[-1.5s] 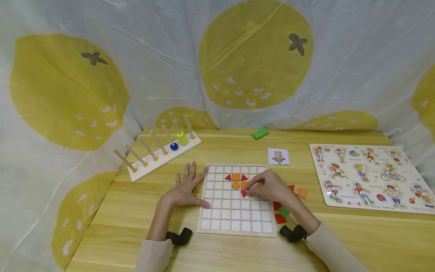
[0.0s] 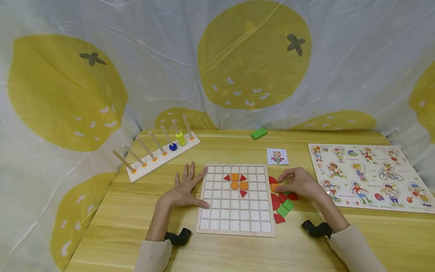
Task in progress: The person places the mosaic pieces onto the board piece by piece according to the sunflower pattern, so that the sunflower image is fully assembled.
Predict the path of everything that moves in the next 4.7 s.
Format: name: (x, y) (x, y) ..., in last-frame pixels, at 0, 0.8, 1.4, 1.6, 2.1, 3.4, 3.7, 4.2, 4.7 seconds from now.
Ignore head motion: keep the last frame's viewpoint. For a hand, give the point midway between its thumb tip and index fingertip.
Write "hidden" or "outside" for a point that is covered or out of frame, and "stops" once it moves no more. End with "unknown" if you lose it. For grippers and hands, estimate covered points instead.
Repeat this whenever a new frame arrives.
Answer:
orange square tile: (275, 187) (280, 182) (239, 191) (236, 193) stops
right hand: (274, 186) (276, 184) (237, 194) (233, 196) (232, 195) (240, 190) (264, 184) (282, 190) (293, 187)

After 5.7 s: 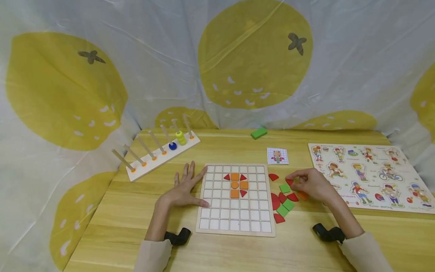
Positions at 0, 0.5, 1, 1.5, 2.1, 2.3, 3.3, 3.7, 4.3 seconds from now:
red triangle tile: (290, 182) (289, 182) (283, 178) (239, 187) (225, 192) stops
right hand: (285, 184) (286, 184) (279, 180) (236, 190) (221, 195) (221, 195) (221, 195) (236, 185) (279, 181)

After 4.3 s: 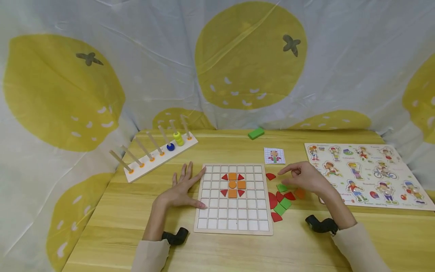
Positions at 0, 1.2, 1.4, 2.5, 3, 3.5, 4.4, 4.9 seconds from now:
orange square tile: (300, 194) (297, 186) (297, 184) (293, 182) (291, 181) (259, 180) (227, 183) (226, 183)
right hand: (276, 180) (291, 188) (292, 185) (290, 184) (289, 182) (256, 182) (223, 185) (221, 185)

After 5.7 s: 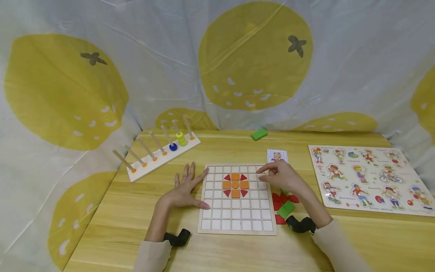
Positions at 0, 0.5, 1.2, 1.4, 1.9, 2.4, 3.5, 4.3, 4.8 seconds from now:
green square tile: (285, 189) (285, 189) (284, 182) (280, 179) (239, 202) (237, 203) stops
green square tile: (288, 206) (288, 206) (288, 206) (288, 206) (288, 206) (288, 206) hidden (288, 205) (285, 197)
red quarter-circle tile: (283, 199) (283, 199) (283, 199) (283, 199) (283, 199) (283, 199) hidden (284, 197) (282, 189)
right hand: (254, 177) (283, 187) (283, 184) (277, 183) (239, 204) (234, 205) (241, 201) (284, 205) (282, 196)

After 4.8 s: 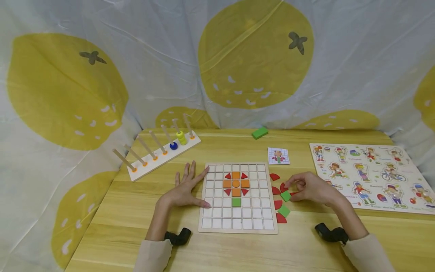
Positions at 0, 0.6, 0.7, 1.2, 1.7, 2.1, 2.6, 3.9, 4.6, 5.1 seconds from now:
green square tile: (286, 196) (285, 195) (285, 195) (291, 190) (292, 192) (288, 185) (242, 212) (237, 212) stops
right hand: (283, 195) (283, 194) (282, 193) (284, 192) (289, 194) (285, 190) (240, 214) (233, 214) (276, 202) (281, 213)

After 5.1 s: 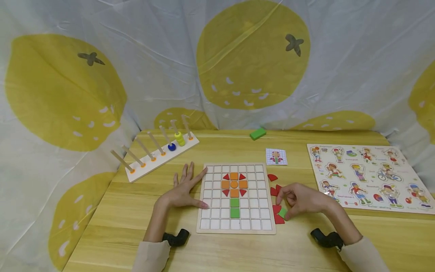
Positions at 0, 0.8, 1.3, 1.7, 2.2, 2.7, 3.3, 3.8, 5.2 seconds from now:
green square tile: (283, 212) (286, 198) (273, 195) (240, 221) (238, 224) (235, 223) stops
red quarter-circle tile: (277, 209) (275, 196) stops
right hand: (278, 213) (284, 199) (270, 200) (239, 224) (236, 226) (231, 227) (230, 226) (261, 188) (273, 177)

